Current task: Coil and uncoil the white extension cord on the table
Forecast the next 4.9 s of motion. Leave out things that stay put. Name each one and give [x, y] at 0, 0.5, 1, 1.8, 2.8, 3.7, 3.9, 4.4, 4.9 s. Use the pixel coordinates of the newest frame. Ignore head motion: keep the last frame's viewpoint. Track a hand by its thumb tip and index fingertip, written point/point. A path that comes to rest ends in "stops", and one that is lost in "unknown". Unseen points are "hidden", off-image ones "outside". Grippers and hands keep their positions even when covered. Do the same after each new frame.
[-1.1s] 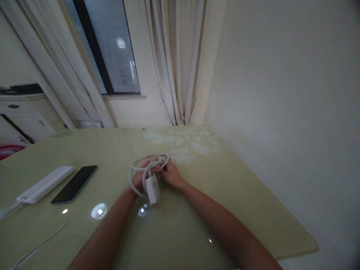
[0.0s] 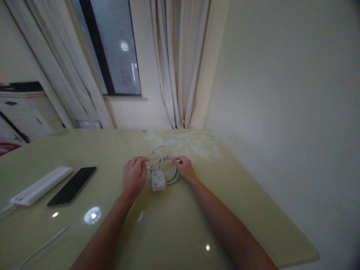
white extension cord: [161, 171] [150, 163] [135, 160] [134, 158] [165, 173] [161, 171] [161, 171] [164, 175] [164, 173]
left hand: [146, 165]/[151, 162] [157, 173]/[160, 176] [157, 174]/[160, 171] [152, 172]/[148, 168] [174, 192]/[172, 195] [153, 166]/[142, 158] [154, 167]/[143, 156] [158, 169]/[153, 159] [158, 167]/[153, 160]
right hand: [174, 159]/[173, 158] [179, 158]/[177, 160] [164, 181]/[163, 179] [165, 176]/[166, 168] [175, 175]/[172, 167] [177, 168]/[177, 169] [174, 171]/[176, 175] [171, 176]/[170, 169] [172, 175]/[170, 166]

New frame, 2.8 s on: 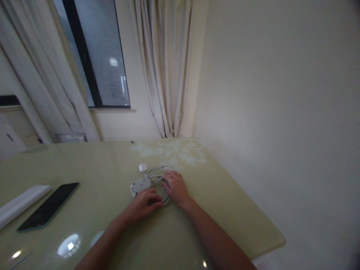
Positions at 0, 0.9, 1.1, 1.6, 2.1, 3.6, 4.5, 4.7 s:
left hand: [162, 201]/[159, 205] [140, 176]/[129, 169] [141, 177]/[130, 167] [145, 178]/[140, 169] [145, 177]/[140, 170] [150, 179]/[142, 171] [156, 185]/[148, 170] [152, 183]/[149, 172]
right hand: [163, 183]/[160, 176] [165, 177]/[165, 178] [162, 179]/[164, 183] [158, 185]/[157, 178] [159, 184]/[157, 175] [159, 181]/[160, 179] [158, 186]/[162, 174] [159, 187]/[164, 169]

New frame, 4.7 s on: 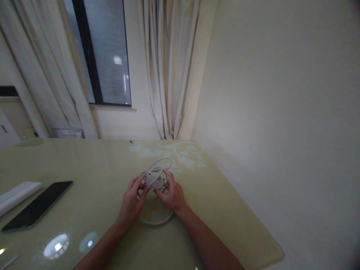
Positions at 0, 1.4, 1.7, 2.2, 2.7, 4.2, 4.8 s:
white extension cord: [156, 184] [150, 183] [156, 184] [162, 189] [163, 185] [145, 184] [144, 178]
left hand: [149, 186]/[146, 175] [122, 179]/[125, 176] [137, 186]/[136, 180] [145, 205]/[144, 200] [149, 199]/[154, 186] [141, 190]/[148, 183] [146, 189]/[147, 176]
right hand: [155, 191]/[162, 172] [195, 166]/[199, 172] [202, 166]/[203, 174] [212, 165]/[215, 169] [198, 168]/[202, 169] [150, 205]/[153, 189] [152, 196]/[152, 186]

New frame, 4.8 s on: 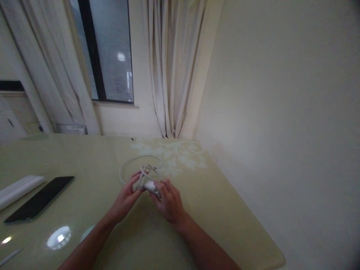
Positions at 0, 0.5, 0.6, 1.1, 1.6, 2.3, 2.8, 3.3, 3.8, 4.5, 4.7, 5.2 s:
white extension cord: [144, 176] [148, 176] [148, 176] [145, 179] [143, 179] [141, 181] [141, 182] [142, 182] [140, 183] [142, 182] [142, 182] [147, 181]
left hand: [145, 187]/[148, 175] [145, 197]/[154, 180] [146, 194]/[155, 181] [147, 190]/[142, 182] [134, 191]/[137, 181] [132, 192]/[135, 187] [133, 191]/[135, 188] [143, 187]/[147, 183] [159, 196]/[157, 193] [154, 195]/[153, 191] [153, 195]/[153, 189] [151, 192]/[152, 188]
right hand: [151, 195]/[152, 184] [152, 194]/[157, 181] [160, 185]/[162, 177] [162, 188]/[164, 181] [159, 185]/[163, 176] [157, 186]/[161, 184] [160, 202]/[158, 183] [158, 197]/[159, 181] [153, 191]/[156, 180] [153, 193]/[166, 171] [158, 185]/[171, 169] [189, 167]/[181, 166]

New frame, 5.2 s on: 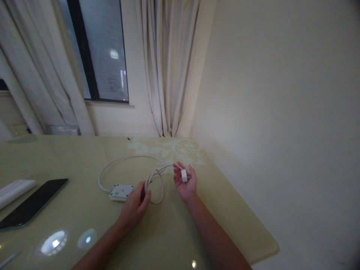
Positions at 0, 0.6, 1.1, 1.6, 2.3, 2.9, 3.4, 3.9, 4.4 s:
white extension cord: [145, 179] [142, 176] [146, 180] [147, 181] [145, 185] [144, 193] [142, 193] [144, 190] [152, 190]
left hand: [150, 190]/[150, 186] [140, 179]/[142, 175] [133, 181]/[140, 179] [133, 178]/[140, 178] [141, 187]/[155, 191] [137, 177]/[141, 183] [128, 176]/[136, 182] [146, 191]/[151, 184] [157, 214]/[161, 181]
right hand: [187, 164]/[179, 163] [176, 166]/[178, 160] [182, 163]/[176, 168] [184, 163]/[181, 168] [163, 175]/[164, 177] [159, 180]/[161, 177] [160, 182]/[162, 173] [177, 164]/[171, 166] [188, 163]/[193, 165]

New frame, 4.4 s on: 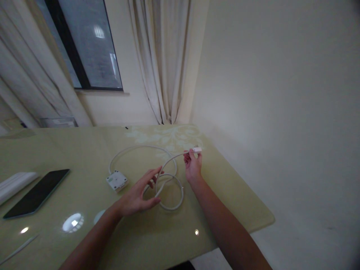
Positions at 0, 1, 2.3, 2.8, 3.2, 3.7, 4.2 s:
white extension cord: [154, 175] [153, 186] [154, 186] [157, 174] [159, 168] [157, 169] [154, 164]
left hand: [160, 196]/[162, 167] [153, 179]/[154, 178] [146, 169]/[144, 164] [144, 169]/[148, 173] [159, 192]/[162, 181] [153, 185]/[156, 163] [154, 179]/[146, 159]
right hand: [189, 148]/[194, 151] [154, 175]/[157, 157] [137, 206]/[143, 183] [178, 157]/[180, 142] [190, 149]/[192, 147] [191, 149]/[192, 147] [187, 150]/[190, 147]

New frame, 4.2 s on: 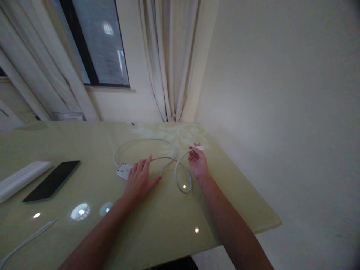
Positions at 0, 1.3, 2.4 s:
white extension cord: [159, 160] [151, 163] [142, 149]
left hand: [159, 174]/[152, 155] [149, 161]/[152, 161] [114, 113]/[117, 112]
right hand: [192, 148]/[195, 145] [162, 176]/[159, 158] [174, 157]/[172, 155]

